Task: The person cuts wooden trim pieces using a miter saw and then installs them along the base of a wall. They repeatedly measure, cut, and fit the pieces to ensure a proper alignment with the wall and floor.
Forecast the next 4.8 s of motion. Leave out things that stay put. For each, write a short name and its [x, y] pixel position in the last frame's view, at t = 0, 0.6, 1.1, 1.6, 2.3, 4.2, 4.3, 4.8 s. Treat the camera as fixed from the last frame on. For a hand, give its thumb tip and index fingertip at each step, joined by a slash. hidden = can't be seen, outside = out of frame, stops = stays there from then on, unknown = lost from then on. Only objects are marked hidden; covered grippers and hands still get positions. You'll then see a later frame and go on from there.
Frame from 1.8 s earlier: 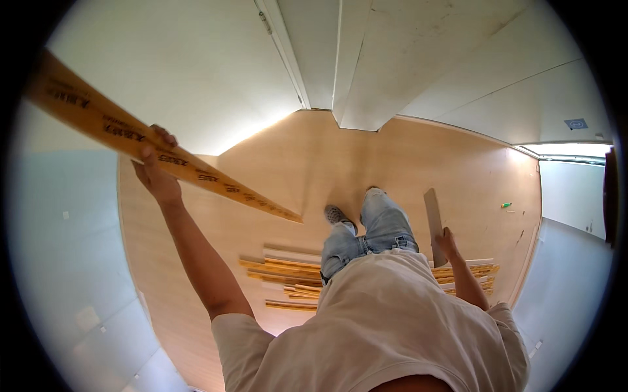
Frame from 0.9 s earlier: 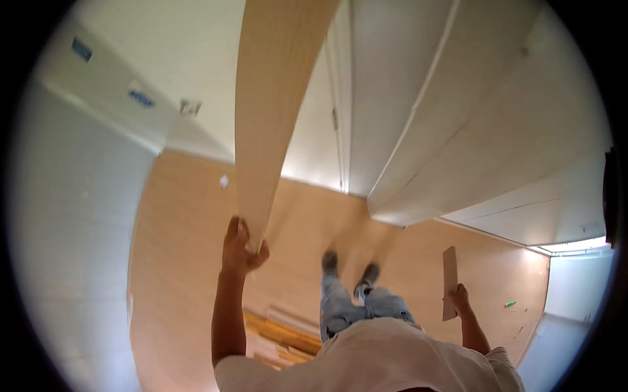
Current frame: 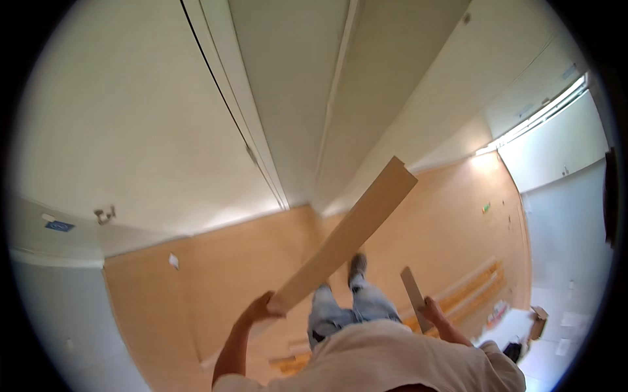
long wooden trim board: [309, 277] [293, 293] [261, 269] [269, 259] stops
short wooden trim piece: [416, 299] [383, 250] [337, 227] [335, 219] [337, 213] [347, 208] stops
red pencil: hidden [402, 248] [352, 219] [351, 213] [365, 209] [376, 204] stops
left hand: [285, 318]/[278, 298] [282, 301]/[280, 297] [252, 276]/[247, 273] [317, 227]/[315, 220] [316, 220]/[313, 222] [328, 216]/[324, 214] stops
right hand: [419, 307]/[424, 304] [400, 258]/[399, 256] [350, 227]/[349, 225] [347, 219]/[348, 217] [354, 212]/[362, 207] [366, 207]/[370, 202] stops

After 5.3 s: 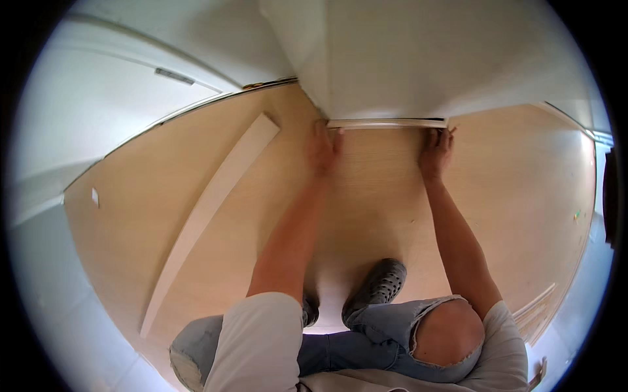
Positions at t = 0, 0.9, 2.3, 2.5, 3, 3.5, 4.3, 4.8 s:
long wooden trim board: [188, 235] [188, 235] [188, 235] [188, 235] [188, 235] [188, 235] [189, 245] [202, 242]
short wooden trim piece: [387, 123] [384, 121] [343, 124] [349, 124] [361, 130] stops
red pencil: [452, 130] [445, 127] [410, 125] [416, 127] [428, 132] [432, 137] [348, 257] [242, 250]
left hand: [341, 131]/[324, 123] [331, 126]/[316, 117] [294, 141]/[280, 131] [305, 172]/[289, 153] [237, 251]/[239, 240] [181, 265]/[178, 255] [189, 262]/[177, 250] [190, 268]/[186, 260]
right hand: [435, 130]/[440, 122] [426, 127]/[438, 117] [397, 133]/[410, 117] [399, 135]/[411, 117] [409, 141]/[420, 126] [413, 142]/[419, 131] [336, 270]/[335, 257] [234, 251]/[238, 244]

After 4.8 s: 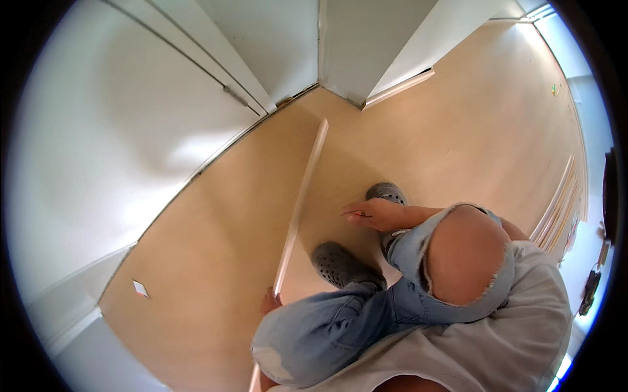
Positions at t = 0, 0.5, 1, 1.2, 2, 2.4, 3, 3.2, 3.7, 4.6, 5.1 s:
long wooden trim board: [285, 260] [289, 238] [249, 196] [238, 183] [213, 157] [219, 155] [218, 152] [219, 152] [218, 151] [219, 153] [191, 183]
red pencil: [361, 215] hidden hidden hidden hidden hidden [299, 103] [296, 105] [296, 106] [297, 109] [329, 150]
left hand: [279, 293]/[272, 288] [269, 294]/[263, 290] [224, 254]/[220, 247] [208, 237]/[204, 227] [200, 184]/[194, 184] [212, 172]/[204, 176] [212, 170]/[205, 174] [212, 170]/[206, 175] [212, 172]/[205, 175] [212, 172]/[205, 175] [215, 167]/[214, 169]
right hand: [356, 218]/[352, 214] [315, 159]/[310, 147] [298, 116]/[300, 108] [298, 113]/[300, 105] [295, 106]/[298, 99] [295, 105]/[298, 101] [287, 101]/[290, 102] [285, 105]/[288, 102] [286, 106]/[289, 104] [288, 107]/[291, 106] [319, 158]/[324, 156]

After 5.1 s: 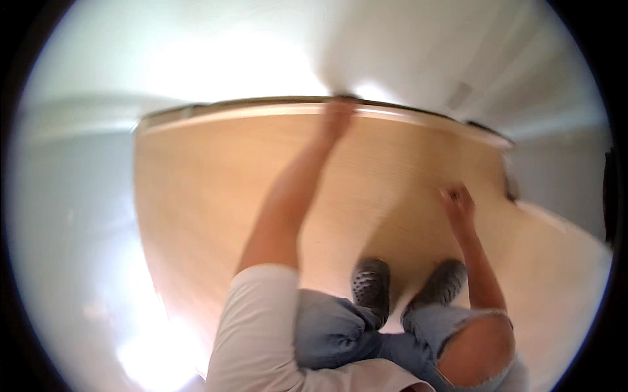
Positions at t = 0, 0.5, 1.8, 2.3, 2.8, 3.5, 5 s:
long wooden trim board: [319, 110] [303, 124] [416, 247] [437, 269] [474, 306] [477, 320] [506, 286]
red pencil: [457, 200] [444, 247] hidden hidden hidden hidden hidden
left hand: [349, 112]/[347, 113] [352, 127]/[353, 128] [338, 215]/[342, 212] [359, 232]/[361, 227] [399, 250]/[399, 244] [468, 264]/[473, 262] [496, 191]/[494, 173]
right hand: [443, 194]/[447, 195] [436, 245]/[436, 244] [500, 284]/[502, 281] [506, 306]/[508, 304] [495, 333]/[500, 333] [476, 363]/[482, 364] [498, 314]/[502, 316]

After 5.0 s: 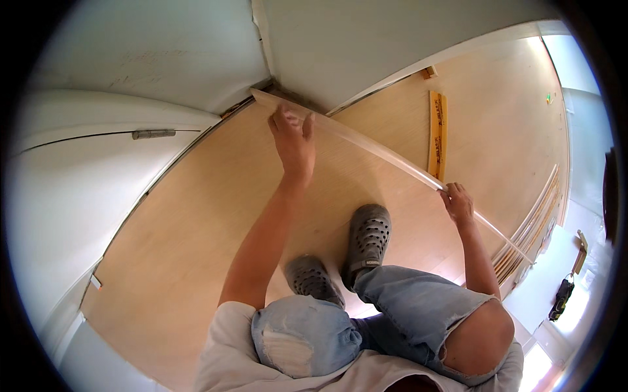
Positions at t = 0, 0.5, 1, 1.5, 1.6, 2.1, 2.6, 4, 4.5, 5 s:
left hand: [317, 118]/[299, 107] [320, 109]/[285, 88] [325, 110]/[288, 88] [329, 109]/[281, 88] [329, 108]/[279, 89] [332, 112]/[279, 93] [331, 112]/[280, 91] [331, 111]/[279, 89] [330, 110]/[282, 92] [323, 107]/[277, 90]
right hand: [441, 192]/[448, 190] [444, 197]/[450, 195] [445, 195]/[451, 194] [423, 178]/[432, 177] [421, 177]/[431, 177] [422, 176]/[433, 176] [422, 180]/[432, 179] [421, 180]/[431, 180] [421, 179]/[431, 179] [417, 176]/[427, 175]

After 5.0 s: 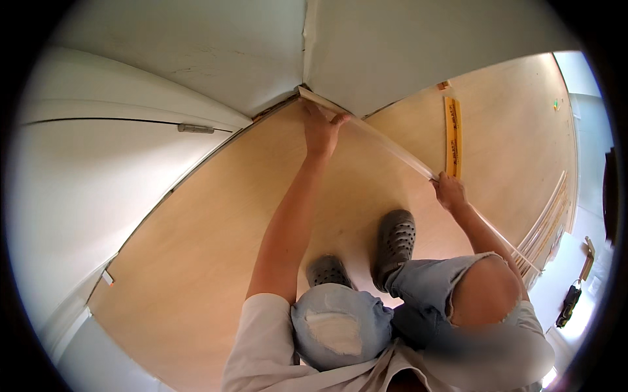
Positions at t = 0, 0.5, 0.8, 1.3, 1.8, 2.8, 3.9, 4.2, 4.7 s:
left hand: [347, 115]/[302, 98] [340, 116]/[313, 112] [337, 116]/[313, 114] [342, 109]/[309, 100] [357, 118]/[314, 98] [346, 110]/[303, 96] [341, 112]/[296, 98] [342, 112]/[295, 97] [342, 111]/[301, 96]
right hand: [431, 181]/[441, 181] [425, 179]/[435, 179] [425, 180]/[435, 180] [426, 178]/[436, 178] [436, 182]/[445, 181] [429, 180]/[439, 181] [364, 124]/[368, 121] stops

